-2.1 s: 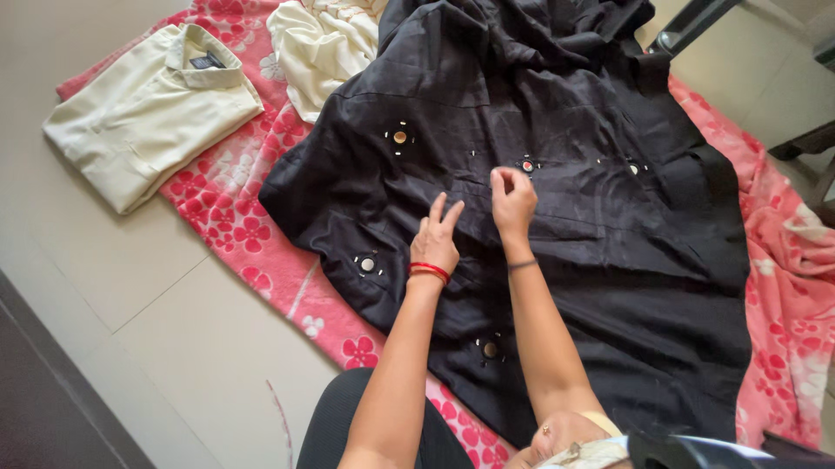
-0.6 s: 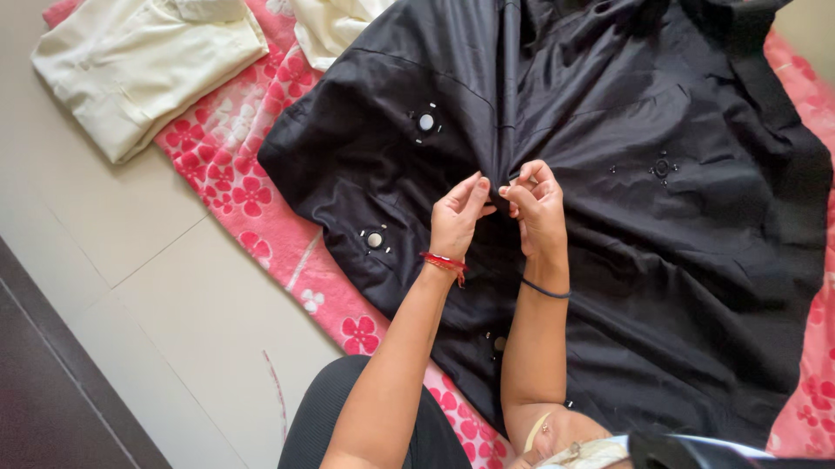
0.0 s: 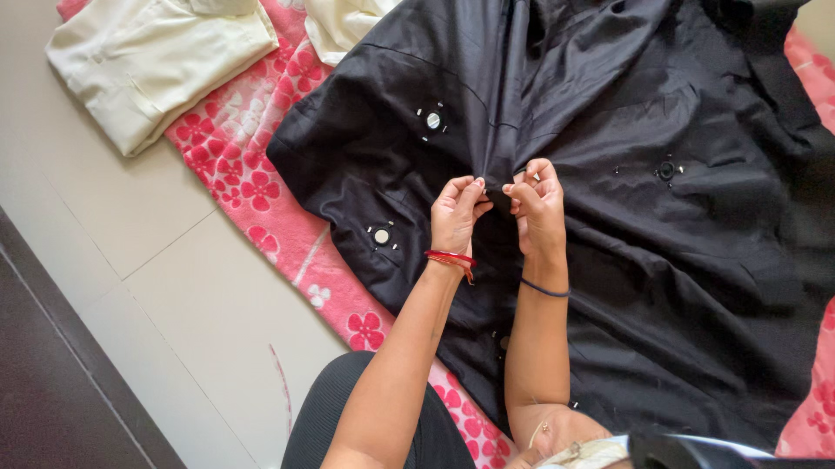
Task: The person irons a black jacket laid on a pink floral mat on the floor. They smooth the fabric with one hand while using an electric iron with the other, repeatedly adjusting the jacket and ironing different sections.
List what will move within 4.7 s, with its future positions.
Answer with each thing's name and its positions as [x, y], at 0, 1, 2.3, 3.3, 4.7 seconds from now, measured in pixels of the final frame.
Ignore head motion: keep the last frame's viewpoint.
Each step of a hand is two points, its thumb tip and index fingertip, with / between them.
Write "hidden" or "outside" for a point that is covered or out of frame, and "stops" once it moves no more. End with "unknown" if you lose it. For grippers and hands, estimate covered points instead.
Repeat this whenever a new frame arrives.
black jacket with round mirror decorations: [568, 182] [599, 162] [591, 173] [598, 184] [584, 184]
left hand: [478, 181]/[480, 181] [439, 178]/[440, 174] [442, 188]/[448, 186] [440, 192]/[445, 189] [424, 190]/[430, 188]
right hand: [508, 186]/[529, 173] [484, 194]/[488, 183] [538, 173]/[537, 162] [570, 134]/[556, 153] [590, 148]/[583, 151]

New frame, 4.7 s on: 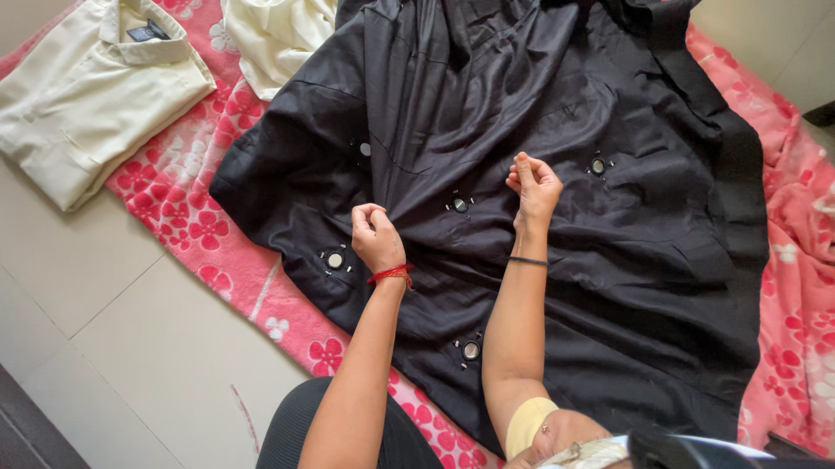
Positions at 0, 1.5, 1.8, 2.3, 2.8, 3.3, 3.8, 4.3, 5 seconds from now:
black jacket with round mirror decorations: [515, 189] [522, 205] [527, 201] [528, 201] [524, 201] [527, 201] [531, 198] [540, 192] [549, 218]
left hand: [373, 213]/[379, 211] [422, 228]/[417, 220] [491, 211]/[485, 200] [494, 214]/[488, 205] [485, 206]/[480, 206] [466, 194]/[462, 195] [493, 189]/[498, 168] [320, 120]/[272, 96] [248, 250]/[241, 251]
right hand: [522, 155]/[518, 159] [547, 261]/[534, 242] [544, 260]/[531, 240] [547, 259]/[534, 238] [548, 260]/[535, 238] [548, 260]/[535, 239] [542, 260]/[531, 240] [546, 256]/[537, 240] [589, 259]/[584, 255]

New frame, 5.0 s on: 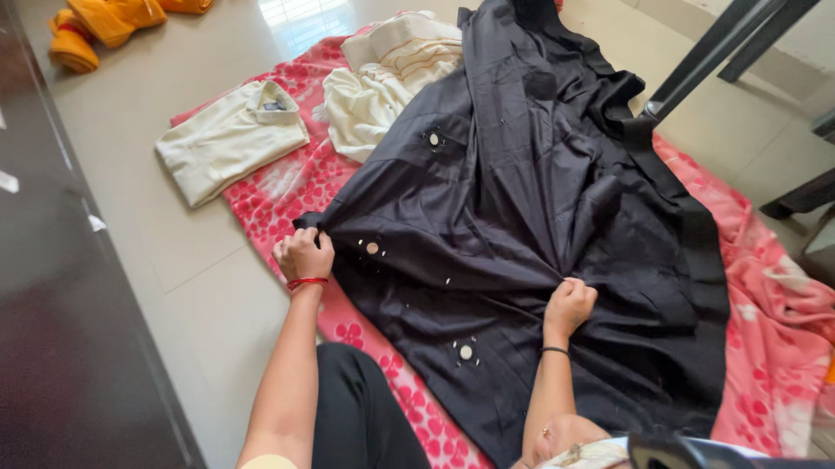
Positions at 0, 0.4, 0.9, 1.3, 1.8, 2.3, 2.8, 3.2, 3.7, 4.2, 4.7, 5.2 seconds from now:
black jacket with round mirror decorations: [535, 234] [539, 253] [526, 244] [515, 241] [513, 237] [516, 221] [514, 230] [506, 227] [507, 222] [505, 226] [501, 235] [506, 240]
left hand: [322, 233]/[316, 235] [332, 310]/[331, 309] [390, 244]/[381, 210] [404, 202]/[369, 179] [380, 206]/[372, 185] [373, 209]/[368, 187] [384, 195]/[383, 173] [454, 212]/[458, 200] [446, 213]/[455, 208] [449, 214]/[450, 204] [434, 206]/[433, 202] [452, 217]/[446, 203]
right hand: [572, 280]/[568, 278] [637, 362]/[631, 362] [594, 310]/[596, 307] [497, 192]/[499, 197] [492, 200]/[489, 204] [495, 195]/[494, 198] [489, 202]/[489, 204] [488, 203]/[483, 205] [483, 204]/[478, 205] [481, 209]/[474, 217] [503, 255]/[507, 252] [507, 259]/[517, 256]

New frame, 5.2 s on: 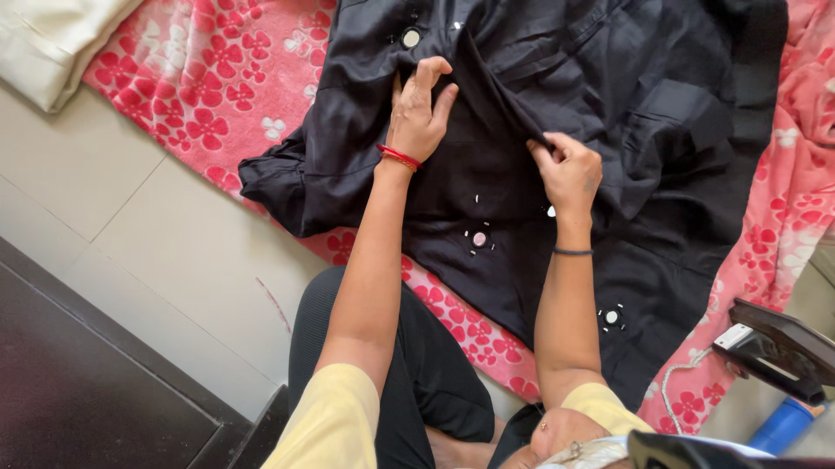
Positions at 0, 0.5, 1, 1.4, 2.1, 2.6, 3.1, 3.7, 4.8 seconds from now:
black jacket with round mirror decorations: [535, 117] [534, 117] [527, 105] [531, 112] [547, 141] [542, 159] [530, 166] [533, 165] [557, 184]
left hand: [455, 88]/[445, 66] [424, 139]/[405, 44] [431, 148]/[402, 46] [462, 153]/[452, 109] [467, 190]/[469, 185] [463, 200]/[464, 196] [457, 200]/[459, 196] [461, 193]/[462, 187] [449, 205]/[455, 157]
right hand: [531, 141]/[544, 135] [529, 86]/[540, 81] [476, 181]/[496, 163] [493, 184]/[498, 176] [484, 221]/[492, 213] [491, 234]/[505, 213] [493, 225]/[509, 217] [492, 221]/[510, 211] [489, 331]/[514, 304]

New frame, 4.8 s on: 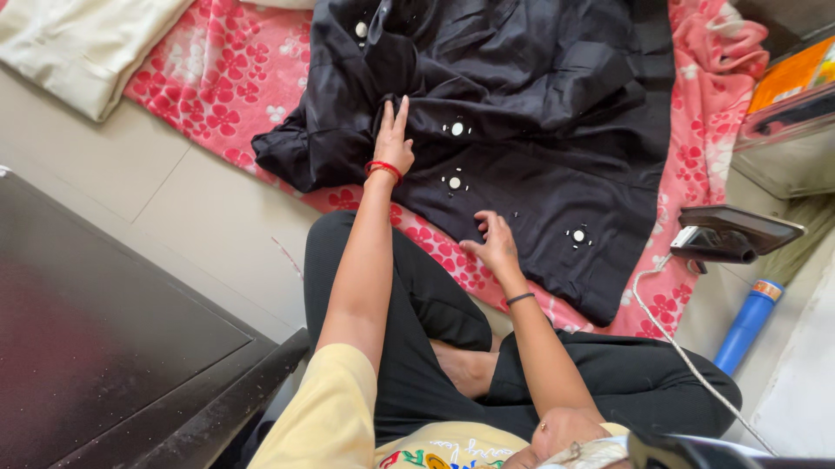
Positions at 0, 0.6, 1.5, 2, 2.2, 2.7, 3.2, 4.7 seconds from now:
black jacket with round mirror decorations: [489, 104] [502, 111] [518, 31] outside outside [487, 37] [465, 81] [471, 100]
left hand: [409, 142]/[404, 95] [440, 184]/[423, 167] [355, 80]/[368, 84] outside outside [270, 69]/[252, 69] [366, 140]/[318, 136] [359, 129]/[343, 119]
right hand: [462, 246]/[478, 218] [529, 281]/[536, 261] [637, 208]/[635, 195] outside outside [633, 260]/[621, 231] [606, 238]/[625, 229] [481, 249]/[500, 217]

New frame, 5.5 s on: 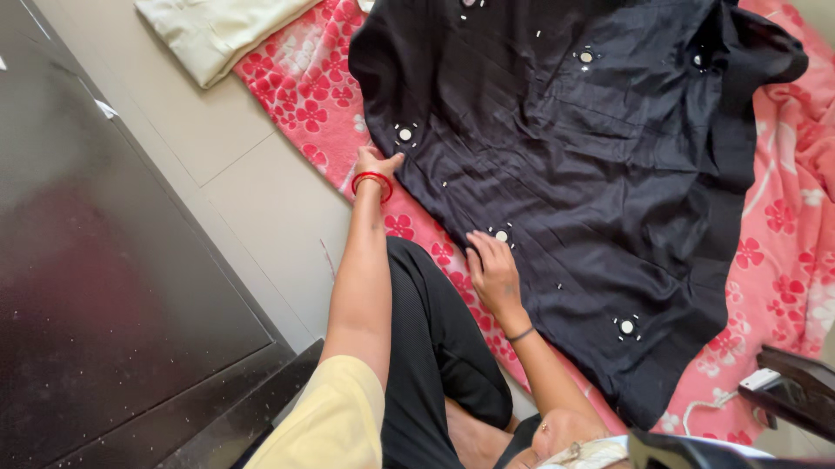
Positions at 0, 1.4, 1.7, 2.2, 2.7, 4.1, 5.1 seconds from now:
black jacket with round mirror decorations: [561, 150] [555, 143] [562, 139] [557, 128] [565, 112] [570, 110] [580, 176]
left hand: [400, 158]/[373, 148] [383, 161]/[363, 139] [465, 166]/[468, 145] [458, 109]/[463, 96] [503, 81]/[515, 14] [499, 30]/[533, 19] [536, 306]/[550, 276]
right hand: [468, 252]/[472, 235] [416, 233]/[429, 204] [423, 240]/[435, 210] [426, 237]/[429, 213] [435, 231]/[437, 221] [442, 238]/[444, 229] [734, 382]/[724, 376]

